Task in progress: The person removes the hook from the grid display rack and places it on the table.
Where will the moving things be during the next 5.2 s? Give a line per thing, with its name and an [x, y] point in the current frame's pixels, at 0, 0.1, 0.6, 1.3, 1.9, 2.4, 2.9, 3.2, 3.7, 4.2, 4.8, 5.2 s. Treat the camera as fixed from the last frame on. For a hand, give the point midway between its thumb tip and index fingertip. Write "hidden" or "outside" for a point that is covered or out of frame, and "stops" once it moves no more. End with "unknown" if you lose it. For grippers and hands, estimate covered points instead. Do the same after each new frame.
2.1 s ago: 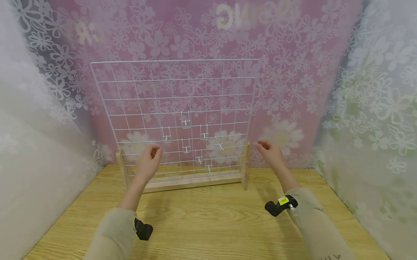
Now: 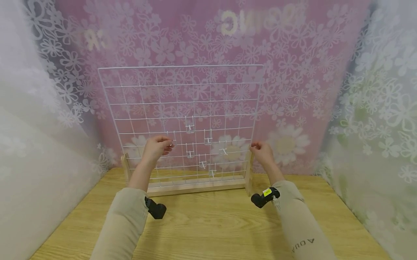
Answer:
white metal hook: [171, 142] [171, 141] [172, 141] [172, 137] [173, 146] [182, 158] [194, 172] [202, 179] [213, 190] [222, 203] [234, 226] [235, 230]
left hand: [177, 140] [177, 141] [178, 141] [177, 139] [178, 148] [186, 162] [195, 174] [203, 182] [213, 195] [223, 208] [232, 226] [233, 231]

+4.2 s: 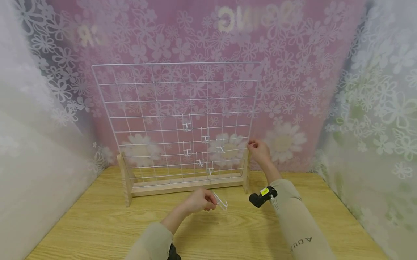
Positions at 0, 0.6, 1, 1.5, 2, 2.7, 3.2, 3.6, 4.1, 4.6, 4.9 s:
white metal hook: [220, 201] [232, 224] [233, 228] stops
left hand: [220, 206] [229, 224] [230, 229] [231, 230] [228, 226] [212, 200] [199, 185] [195, 173] [191, 160] [191, 150] [193, 150]

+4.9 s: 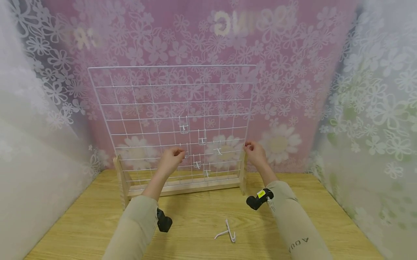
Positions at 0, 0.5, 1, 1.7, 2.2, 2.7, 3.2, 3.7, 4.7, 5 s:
white metal hook: [184, 152] [185, 152] [186, 152] [185, 150] [185, 150] [189, 157] [189, 169] [193, 178] [197, 198] [197, 203]
left hand: [190, 151] [191, 152] [192, 153] [192, 150] [191, 150] [194, 159] [193, 172] [195, 181] [198, 201] [198, 206]

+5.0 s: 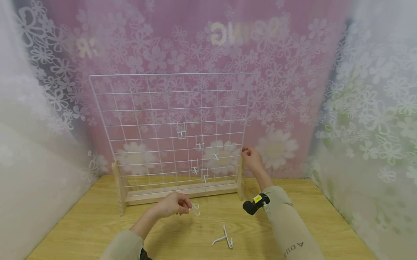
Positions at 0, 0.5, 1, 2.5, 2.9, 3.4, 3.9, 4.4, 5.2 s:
white metal hook: [194, 207] [197, 221] [202, 231] stops
left hand: [195, 210] [198, 221] [202, 230] [201, 228] [200, 207] [193, 185] [189, 168] [184, 150] [183, 133]

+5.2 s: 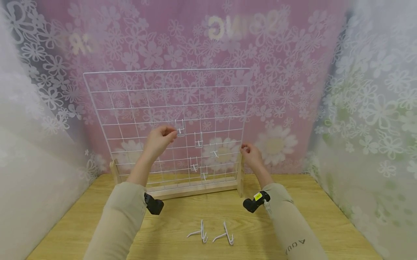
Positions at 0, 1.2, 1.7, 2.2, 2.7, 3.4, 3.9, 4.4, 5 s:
white metal hook: [180, 129] [182, 129] [180, 128] [182, 126] [184, 131] [186, 143] [188, 149] [185, 159] [184, 173]
left hand: [182, 131] [188, 129] [187, 128] [189, 128] [188, 134] [190, 145] [191, 153] [189, 163] [186, 179]

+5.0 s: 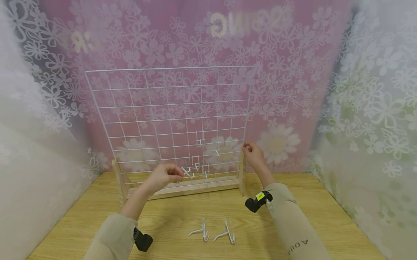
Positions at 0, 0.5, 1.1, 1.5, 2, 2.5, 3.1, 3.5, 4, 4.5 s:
white metal hook: [186, 172] [182, 181] [180, 193] [177, 203] [178, 216] [180, 223] [180, 225] stops
left hand: [188, 177] [185, 187] [181, 195] [179, 206] [179, 216] [180, 223] [181, 225] [181, 226] [181, 220] [184, 202]

